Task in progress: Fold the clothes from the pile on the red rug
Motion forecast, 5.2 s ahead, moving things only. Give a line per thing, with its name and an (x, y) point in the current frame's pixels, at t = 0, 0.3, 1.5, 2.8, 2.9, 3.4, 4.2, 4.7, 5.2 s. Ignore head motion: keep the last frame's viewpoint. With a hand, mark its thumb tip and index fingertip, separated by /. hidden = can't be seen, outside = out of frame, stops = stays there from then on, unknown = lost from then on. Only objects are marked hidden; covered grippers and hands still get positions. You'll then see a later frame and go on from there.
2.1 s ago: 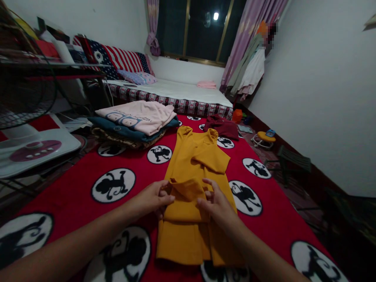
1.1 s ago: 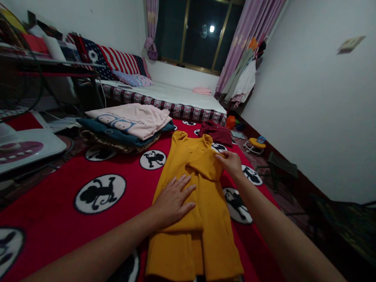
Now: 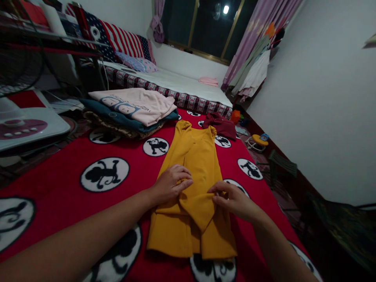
mustard yellow hoodie: (193, 182) (193, 182) (194, 183) (197, 174) (197, 174) (193, 173) (193, 180) (193, 184) (193, 183)
left hand: (193, 182)/(193, 184) (182, 199)/(194, 192) (185, 177)/(189, 162) (202, 154)/(199, 144) (202, 152)/(199, 144) (193, 147)/(184, 138) (183, 164)/(191, 157) (160, 199)/(173, 204) unknown
right hand: (213, 198)/(208, 195) (217, 210)/(206, 197) (217, 187)/(221, 176) (203, 136)/(203, 134) (202, 132)/(201, 132) (184, 129)/(180, 127) (234, 215)/(222, 200) (216, 209)/(203, 199) (224, 234)/(209, 227)

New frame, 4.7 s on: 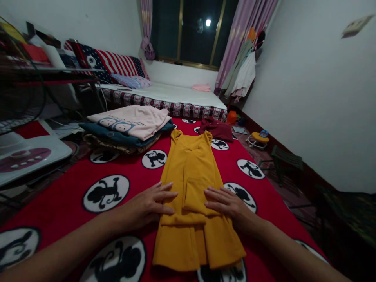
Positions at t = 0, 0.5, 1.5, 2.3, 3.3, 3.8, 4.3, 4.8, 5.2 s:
mustard yellow hoodie: (193, 192) (190, 191) (191, 166) (191, 166) (194, 160) (208, 153) (217, 162) (224, 177) (222, 178)
right hand: (219, 215)/(205, 206) (224, 240)/(210, 235) (200, 160)/(198, 152) (208, 142)/(217, 144) (216, 136)/(219, 132) (234, 161)/(237, 154) (241, 160)/(246, 154) (246, 172)/(255, 166) (240, 173)/(236, 155)

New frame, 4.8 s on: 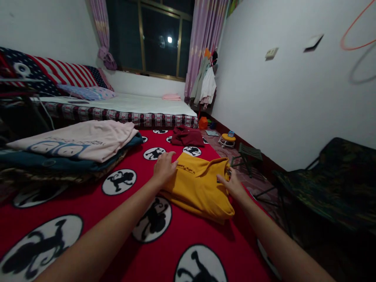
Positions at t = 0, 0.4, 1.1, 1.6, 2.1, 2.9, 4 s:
mustard yellow hoodie: (199, 184) (197, 185) (197, 188) (195, 195) (206, 178) (187, 133) (188, 134)
left hand: (177, 161)/(177, 154) (178, 174)/(176, 163) (174, 183)/(166, 171) (185, 208)/(188, 179) (150, 179)/(152, 167) (156, 180)/(162, 179) (156, 181)/(162, 180)
right hand: (217, 175)/(224, 166) (212, 176)/(207, 160) (212, 174)/(219, 177) (183, 181)/(187, 166) (203, 165)/(203, 161) (195, 131)/(200, 131) (195, 127)/(197, 123)

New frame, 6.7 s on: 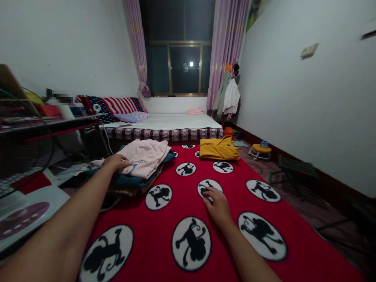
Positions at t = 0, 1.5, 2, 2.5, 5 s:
pale pink sweatshirt: (143, 157) (175, 219) (175, 222) (201, 192) (204, 191)
left hand: (132, 156)/(125, 158) outside (150, 216)/(141, 193) (177, 192)/(173, 181) (217, 237)/(217, 210)
right hand: (206, 199)/(202, 195) (215, 187)/(207, 188) (185, 212)/(187, 196) (227, 187)/(228, 180) (235, 199)/(236, 189)

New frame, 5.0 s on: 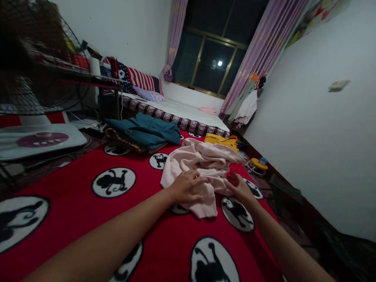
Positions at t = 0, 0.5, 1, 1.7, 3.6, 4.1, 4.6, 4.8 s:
pale pink sweatshirt: (201, 168) (212, 174) (210, 189) (183, 184) (184, 203) (175, 198) (186, 209) (188, 214)
left hand: (203, 200)/(208, 182) (195, 173)/(192, 174) (169, 211)/(175, 214) (208, 220)/(219, 212) (174, 177)/(181, 170) (173, 145)/(175, 138) (174, 180)/(180, 182) (162, 204)/(169, 211)
right hand: (225, 181)/(228, 175) (239, 185)/(238, 179) unknown

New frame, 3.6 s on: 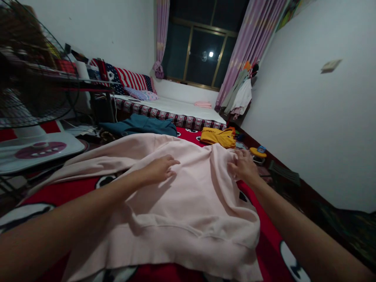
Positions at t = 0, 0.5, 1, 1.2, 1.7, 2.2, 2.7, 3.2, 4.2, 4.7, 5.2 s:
pale pink sweatshirt: (185, 196) (177, 192) (187, 201) (190, 205) (182, 187) (189, 186) (193, 185) (195, 184) (188, 187) (181, 186) (185, 185)
left hand: (173, 172)/(179, 165) (169, 142)/(171, 135) (173, 175)/(179, 176) (163, 198)/(171, 203) (177, 141)/(176, 137) (176, 166)/(174, 159) (176, 166)/(175, 158) (176, 166)/(175, 159) (172, 166)/(168, 158) (158, 138)/(152, 125) (161, 133)/(161, 131)
right hand: (230, 161)/(235, 151) (224, 170)/(220, 168) (219, 163)/(227, 146) (219, 169)/(218, 159) (216, 152)/(223, 140) (213, 170)/(213, 165) (239, 182)/(244, 176) (251, 198)/(249, 185) (220, 161)/(218, 162) (220, 159)/(221, 151) (222, 147)/(223, 150)

